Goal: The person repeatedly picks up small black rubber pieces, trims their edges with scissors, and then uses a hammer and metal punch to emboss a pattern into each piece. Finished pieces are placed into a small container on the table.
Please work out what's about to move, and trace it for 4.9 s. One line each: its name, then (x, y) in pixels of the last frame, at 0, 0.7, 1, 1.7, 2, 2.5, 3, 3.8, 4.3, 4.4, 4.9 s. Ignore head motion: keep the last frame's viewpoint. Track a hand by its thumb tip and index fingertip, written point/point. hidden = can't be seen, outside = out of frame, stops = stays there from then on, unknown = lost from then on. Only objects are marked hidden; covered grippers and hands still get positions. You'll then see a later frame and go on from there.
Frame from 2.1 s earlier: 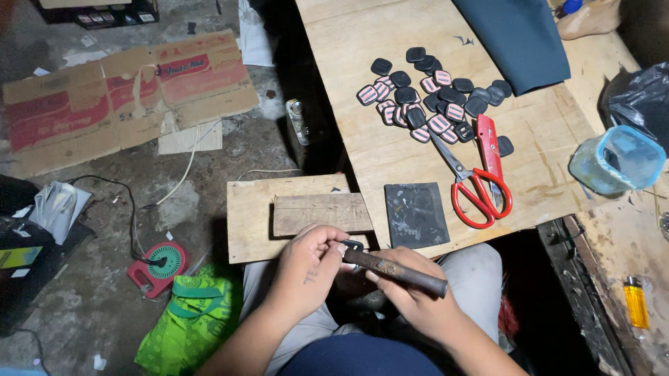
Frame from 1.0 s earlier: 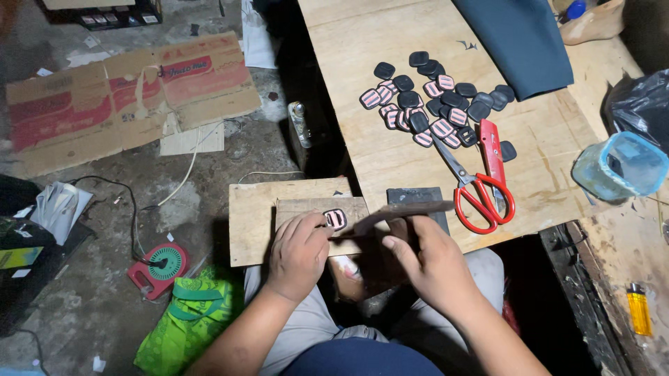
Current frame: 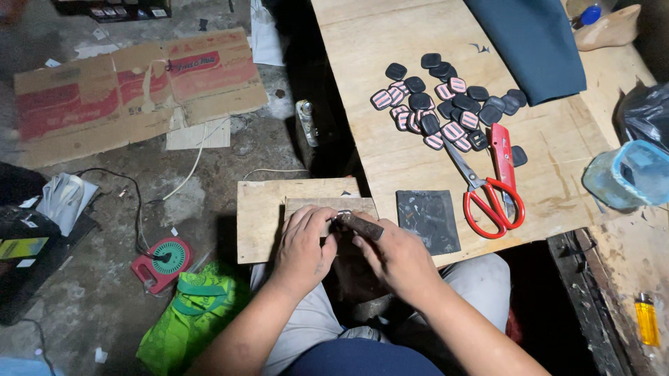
hammer with wooden handle: (368, 230) (391, 230) (441, 218) (439, 222) (408, 217) (425, 228) (439, 220) (445, 216) stops
black rubber piece with pink striped face: (341, 218) (341, 221) (344, 221) (342, 227) (339, 227) (340, 226) (344, 213) (375, 197) (410, 185) (436, 178) (547, 148)
left hand: (330, 237)/(332, 211) (337, 236)/(331, 208) (335, 232)/(338, 222) (340, 237)/(340, 222) (341, 237)/(331, 213) (337, 242)/(335, 222) (333, 214)/(333, 213) (360, 196)/(365, 188) (361, 198)/(360, 186) stops
right hand: (357, 244)/(353, 219) (382, 240)/(380, 209) (421, 215)/(418, 187) (411, 217)/(415, 191) (387, 229)/(389, 205) (407, 227)/(393, 193) (410, 220)/(404, 190) (393, 210)/(398, 187) (412, 188)/(413, 182) (439, 184)/(439, 178) (549, 159)/(550, 155)

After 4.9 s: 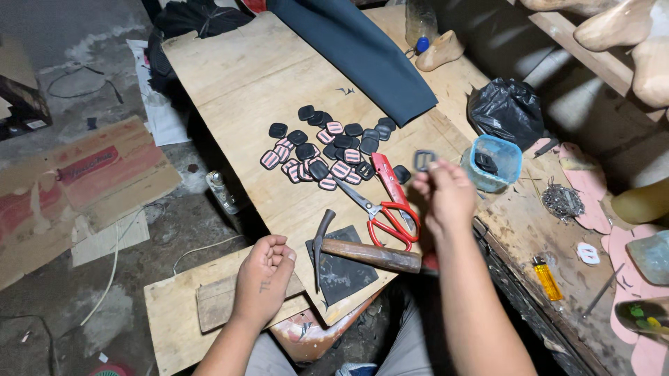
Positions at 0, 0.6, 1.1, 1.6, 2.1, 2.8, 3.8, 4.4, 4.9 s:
black rubber piece with pink striped face: (424, 160) (487, 162) stops
black rubber piece with pink striped face: (365, 170) (365, 170) (365, 166) (353, 226) (370, 238) (342, 277) (325, 289) (335, 298) (336, 299)
black rubber piece with pink striped face: hidden hidden hidden (334, 229) (339, 238) (334, 196) stops
left hand: (292, 255)/(287, 242) (292, 254)/(288, 240) (294, 253)/(290, 240) (301, 249)/(301, 238) (334, 241)/(340, 228) (338, 284)/(342, 271) (320, 288)/(319, 281) (317, 293)/(326, 297) (324, 306)/(327, 288)
right hand: (434, 165)/(435, 161) (349, 192)/(350, 180) (365, 176)/(366, 168) (358, 232)/(359, 215) (369, 241)/(371, 224) (354, 278)/(350, 263) (361, 298)/(356, 303) (354, 300)/(348, 284) (350, 299)/(350, 286)

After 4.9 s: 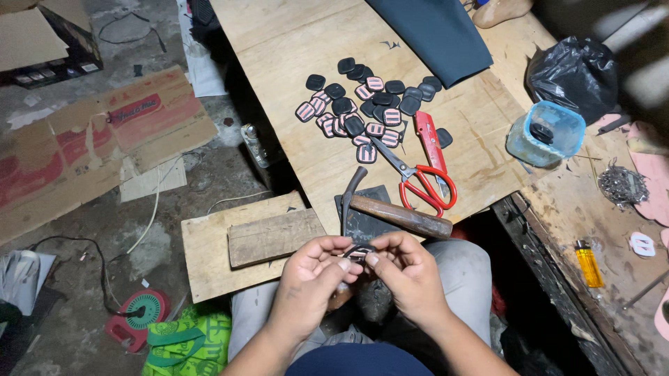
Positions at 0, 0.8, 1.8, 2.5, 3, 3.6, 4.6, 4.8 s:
hammer with wooden handle: (387, 212) (382, 208) (380, 286) (384, 281) (330, 216) (324, 224) (389, 219) (385, 219)
black rubber piece with pink striped face: (359, 254) (328, 246) (335, 257) (307, 245) (293, 229) (295, 228) (304, 236) (307, 242)
left hand: (345, 260)/(350, 244) (318, 250)/(321, 238) (331, 261)/(337, 255) (303, 243)/(303, 235) (293, 246)/(291, 237) (293, 246)/(291, 240) (305, 245)/(297, 220) (309, 252)/(302, 234)
right hand: (372, 259)/(373, 246) (388, 225)/(393, 199) (354, 291)/(353, 274) (361, 283)/(362, 266) (337, 241)/(333, 224) (341, 248)/(325, 225) (378, 225)/(359, 205) (375, 226)/(360, 206)

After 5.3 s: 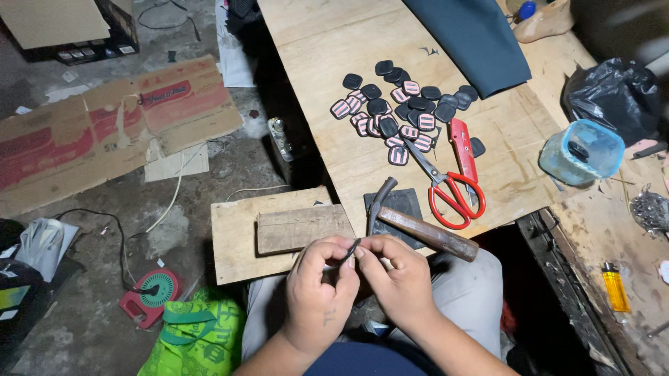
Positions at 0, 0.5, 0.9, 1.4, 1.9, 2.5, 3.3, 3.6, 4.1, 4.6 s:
hammer with wooden handle: (412, 227) (412, 227) (412, 227) (412, 227) (412, 218) (398, 286) (405, 284) (399, 286) (403, 283) (396, 240)
black rubber piece with pink striped face: (351, 250) (350, 256) (354, 248) (354, 246) (332, 234) (337, 235) (346, 244) (351, 243) (364, 258) (331, 236)
left hand: (349, 261)/(340, 252) (353, 264)/(345, 245) (345, 260)/(340, 241) (337, 256)/(341, 239) (325, 242)/(324, 227) (331, 239)/(333, 231) (337, 247)/(343, 236) (339, 247)/(347, 239) (349, 263)/(356, 257) (319, 250)/(326, 237)
right hand: (361, 252)/(361, 248) (368, 258)/(367, 261) (372, 251)/(365, 255) (384, 243)/(386, 239) (407, 236)/(427, 219) (371, 289)/(366, 253) (374, 280)/(375, 245) (377, 290)/(369, 250) (367, 282)/(380, 268) (391, 262)/(395, 233)

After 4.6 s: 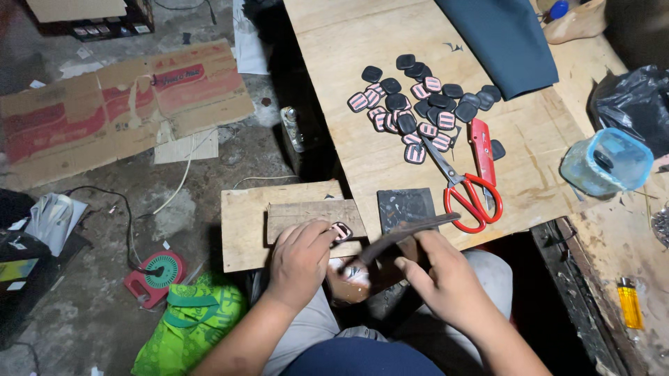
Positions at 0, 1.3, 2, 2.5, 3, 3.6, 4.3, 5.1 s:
hammer with wooden handle: (408, 240) (356, 227) (426, 223) (428, 223) (427, 222) (425, 221) (433, 221) (433, 221)
black rubber piece with pink striped face: (340, 232) (327, 236) (340, 231) (337, 220) (328, 215) (327, 214) (372, 245) (620, 154)
left hand: (327, 245)/(335, 233) (336, 256)/(338, 243) (337, 247)/(329, 225) (333, 238)/(327, 214) (318, 213)/(325, 206) (315, 219)/(315, 200) (350, 250)/(354, 234) (334, 206)/(324, 205)
right hand: (400, 263)/(406, 233) (353, 244)/(345, 213) (407, 225)/(401, 197) (405, 224)/(405, 201) (404, 223)/(403, 199) (403, 227)/(399, 196) (378, 245)/(378, 225) (443, 166)/(445, 157)

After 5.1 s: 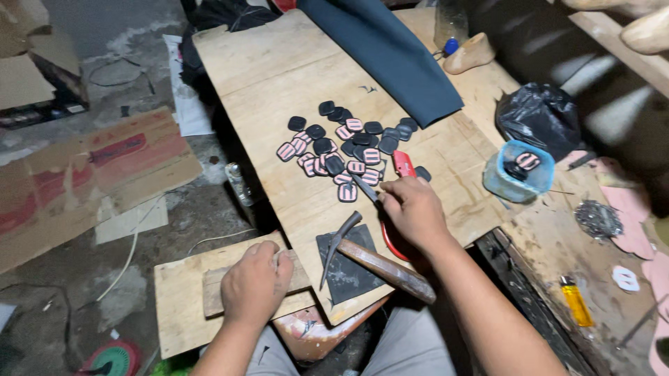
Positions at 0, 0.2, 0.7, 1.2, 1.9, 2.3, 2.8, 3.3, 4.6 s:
hammer with wooden handle: (371, 261) (371, 261) (371, 261) (371, 261) (367, 261) (372, 248) (374, 250) (374, 250) (427, 196)
black rubber piece with pink striped face: (347, 193) (343, 192) (328, 253) (309, 293) (288, 283) (277, 275) (274, 274) (276, 271) (346, 277)
red utility knife: (405, 169) (405, 169) (405, 169) (405, 169) (405, 169) (405, 169) (406, 165) (436, 156) (422, 207)
left hand: (285, 257)/(275, 256) (288, 254)/(277, 254) (290, 254)/(292, 247) (300, 295)/(305, 285) (279, 288)/(281, 277) (279, 294)/(279, 281) (276, 286)/(273, 264) (280, 283)/(274, 269) (343, 292)/(339, 277)
right hand: (384, 197)/(384, 188) (346, 197)/(349, 179) (343, 250)/(343, 243) (346, 331)/(350, 325) (370, 285)/(373, 263) (377, 259)/(381, 238) (383, 185)/(387, 170) (430, 164)/(444, 154) (425, 215)/(439, 207)

